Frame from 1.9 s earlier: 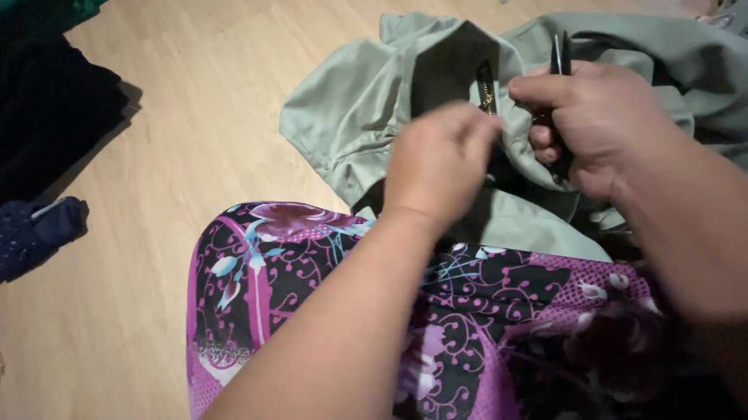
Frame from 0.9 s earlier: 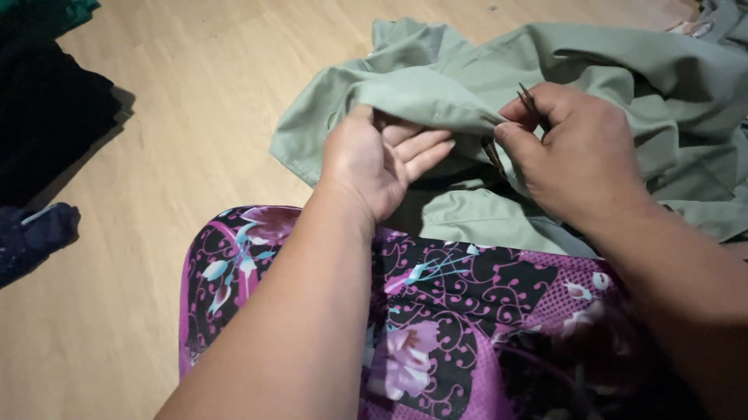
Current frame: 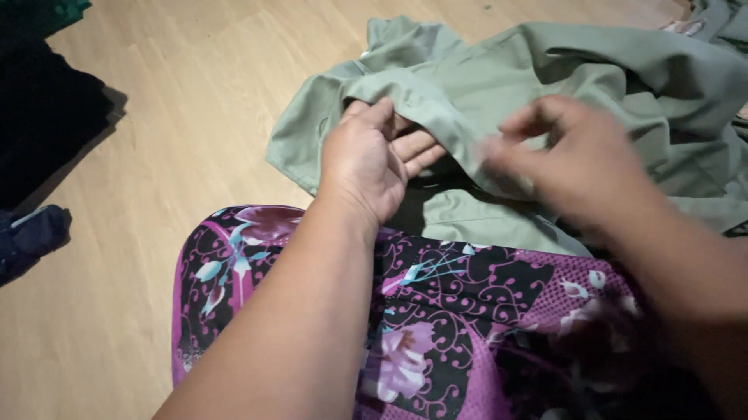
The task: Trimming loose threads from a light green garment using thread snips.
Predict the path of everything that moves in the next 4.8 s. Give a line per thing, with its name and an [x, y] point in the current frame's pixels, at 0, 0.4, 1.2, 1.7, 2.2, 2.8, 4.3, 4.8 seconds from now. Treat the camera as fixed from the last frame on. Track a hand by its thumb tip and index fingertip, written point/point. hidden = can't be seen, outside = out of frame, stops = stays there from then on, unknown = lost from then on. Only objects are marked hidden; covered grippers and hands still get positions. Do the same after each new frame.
light green garment: [491, 134] [495, 139] [489, 127] [479, 121] [488, 109] [485, 122] [485, 127] [498, 136]
black thread snips: [561, 84] [538, 100] [534, 121] [512, 105] [524, 120] [583, 85] [535, 115] [696, 68]
left hand: [389, 100]/[391, 105] [461, 115]/[465, 118] [365, 100]/[386, 108] [402, 109]/[389, 112] [438, 89]/[464, 109] [351, 65]/[383, 59] [434, 113]/[439, 82] [367, 120]/[362, 58]
right hand: [480, 152]/[501, 141] [492, 114]/[492, 124] [470, 158]/[517, 103] [502, 112]/[501, 110] [486, 119]/[492, 121] [535, 88]/[539, 90] [495, 112]/[488, 108] [615, 70]/[642, 84]

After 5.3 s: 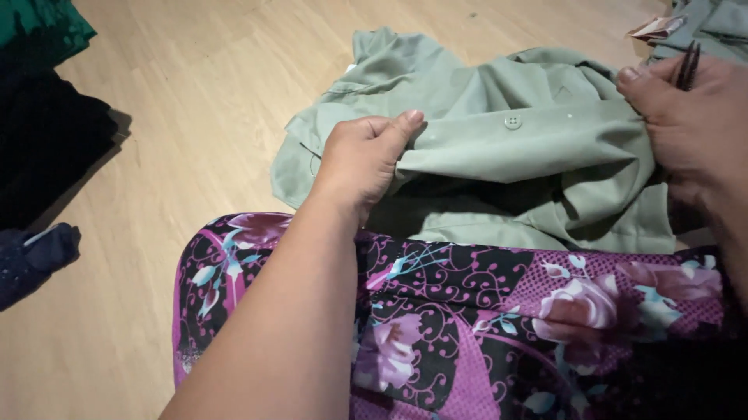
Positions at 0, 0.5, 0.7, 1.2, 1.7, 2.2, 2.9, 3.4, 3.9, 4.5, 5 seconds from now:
light green garment: [479, 146] [483, 136] [481, 138] [480, 127] [484, 125] [480, 134] [501, 146] [490, 148] [485, 140] [496, 138] [485, 139]
black thread snips: [686, 72] [615, 135] [573, 147] [532, 141] [498, 163] [570, 117] [577, 136] hidden hidden hidden [592, 132]
left hand: [421, 113]/[387, 154] [290, 107]/[248, 92] [382, 97]/[332, 36] [495, 146]/[470, 131] [441, 170]/[475, 97] [308, 73]/[308, 77] [486, 165]/[462, 75] [410, 168]/[421, 149] [404, 168]/[417, 146] [325, 89]/[234, 99] [435, 223]/[463, 172]
right hand: [619, 66]/[632, 85] [550, 139]/[565, 147] [525, 158]/[554, 155] [490, 148]/[491, 150] [463, 167]/[468, 168] [570, 145]/[557, 120] [543, 144]/[543, 146] [666, 161]/[647, 158] [640, 170]/[656, 176] [514, 202]/[512, 178] [560, 134]/[554, 127]

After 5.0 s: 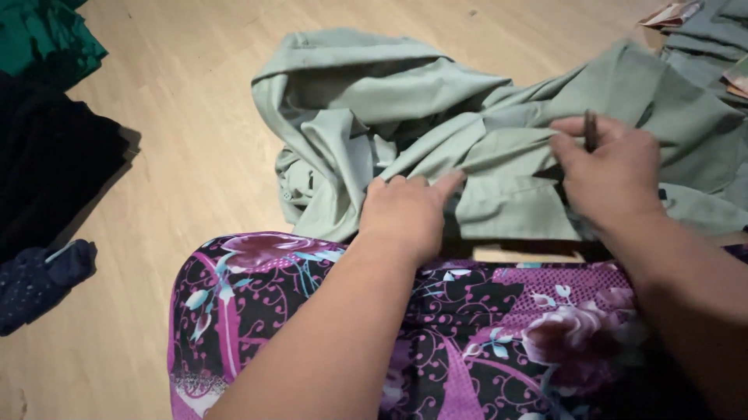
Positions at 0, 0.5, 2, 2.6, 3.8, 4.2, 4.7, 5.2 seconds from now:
light green garment: [479, 146] [473, 138] [456, 136] [449, 140] [445, 139] [445, 139] [479, 136] [450, 126]
black thread snips: [590, 134] [594, 143] [589, 119] [612, 83] [548, 101] [582, 92] [528, 129] [526, 151]
left hand: [430, 234]/[458, 180] [379, 134]/[393, 117] [353, 110]/[361, 117] [369, 118]/[390, 130] [396, 113]/[427, 119] [392, 110]/[419, 116] [464, 151]/[455, 56] [484, 188]/[489, 161]
right hand: [556, 138]/[551, 130] [534, 141]/[547, 119] [546, 130]/[549, 149] [555, 93]/[584, 113] [500, 113]/[500, 118] [540, 93]/[532, 91] [490, 140]/[493, 152] [487, 175]/[489, 180]

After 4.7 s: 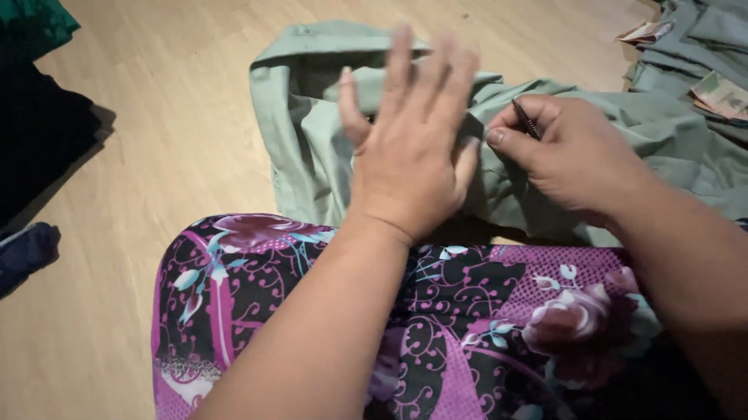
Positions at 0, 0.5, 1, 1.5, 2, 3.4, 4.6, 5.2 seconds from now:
light green garment: [479, 128] [452, 117] [452, 131] [452, 133] [451, 137] [450, 130] [439, 133] [439, 135]
black thread snips: [527, 124] [525, 145] [521, 149] [523, 122] [576, 98] hidden hidden [577, 104]
left hand: [464, 142]/[462, 45] [482, 180]/[488, 154] [439, 127]/[446, 144] [440, 120]/[426, 156] [425, 105]/[403, 147] [389, 88]/[365, 112] [401, 99]/[404, 107] [408, 106]/[408, 114]
right hand: [490, 133]/[491, 145] [486, 167]/[488, 172] [476, 148]/[474, 145] [487, 128]/[483, 138] [535, 109]/[536, 113] [530, 161]/[552, 120] [555, 121]/[556, 115] [519, 115]/[527, 120]

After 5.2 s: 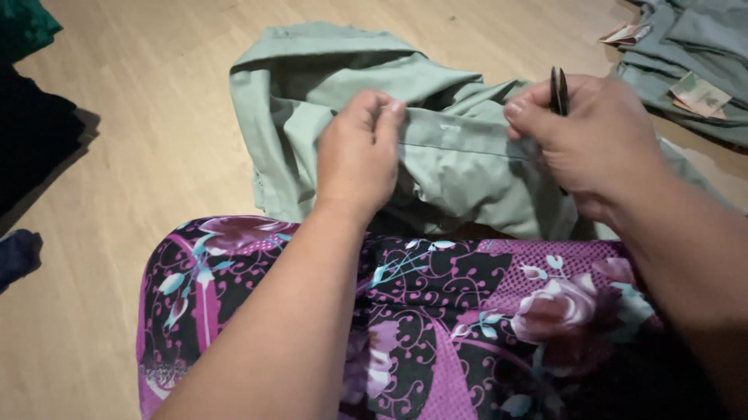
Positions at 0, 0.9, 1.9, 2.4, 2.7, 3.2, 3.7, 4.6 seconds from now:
light green garment: [427, 134] [445, 126] [421, 118] [417, 122] [410, 124] [405, 126] [401, 120] [412, 127]
black thread snips: [560, 103] [540, 149] [544, 144] [588, 142] [549, 174] [554, 164] [545, 180] [548, 171]
left hand: [395, 105]/[396, 114] [432, 150]/[430, 150] [436, 152]/[440, 154] [423, 176]/[421, 147] [506, 197]/[472, 212] [498, 196]/[497, 180] [475, 157]/[451, 180] [383, 113]/[386, 114]
right hand: [505, 114]/[512, 119] [518, 156]/[513, 153] [520, 142]/[514, 131] [548, 146]/[544, 143] [505, 181]/[504, 173] [509, 177]/[505, 166] [504, 180]/[500, 184] [499, 178]/[509, 174]

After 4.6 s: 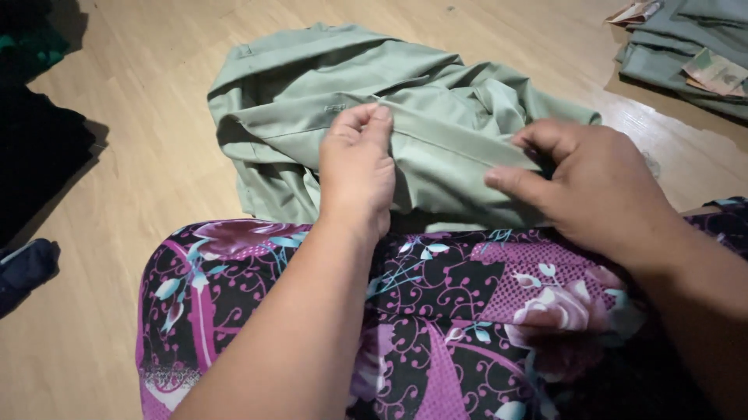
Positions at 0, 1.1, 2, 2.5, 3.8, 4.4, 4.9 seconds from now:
light green garment: [403, 123] [408, 134] [382, 134] [377, 133] [379, 128] [379, 128] [372, 130]
black thread snips: [543, 161] [632, 129] [576, 154] [607, 157] [609, 157] [578, 128] [539, 149]
left hand: [374, 110]/[378, 110] [341, 113]/[345, 118] [477, 121]/[478, 150] [453, 122]/[453, 153] [371, 126]/[378, 119] [366, 128]/[375, 120] [358, 130]/[366, 124]
right hand: [492, 171]/[504, 167] [588, 94]/[600, 114] [527, 139]/[529, 141] [581, 114]/[578, 134] [584, 125]/[581, 128] [537, 133]/[534, 124] [503, 147]/[501, 139]

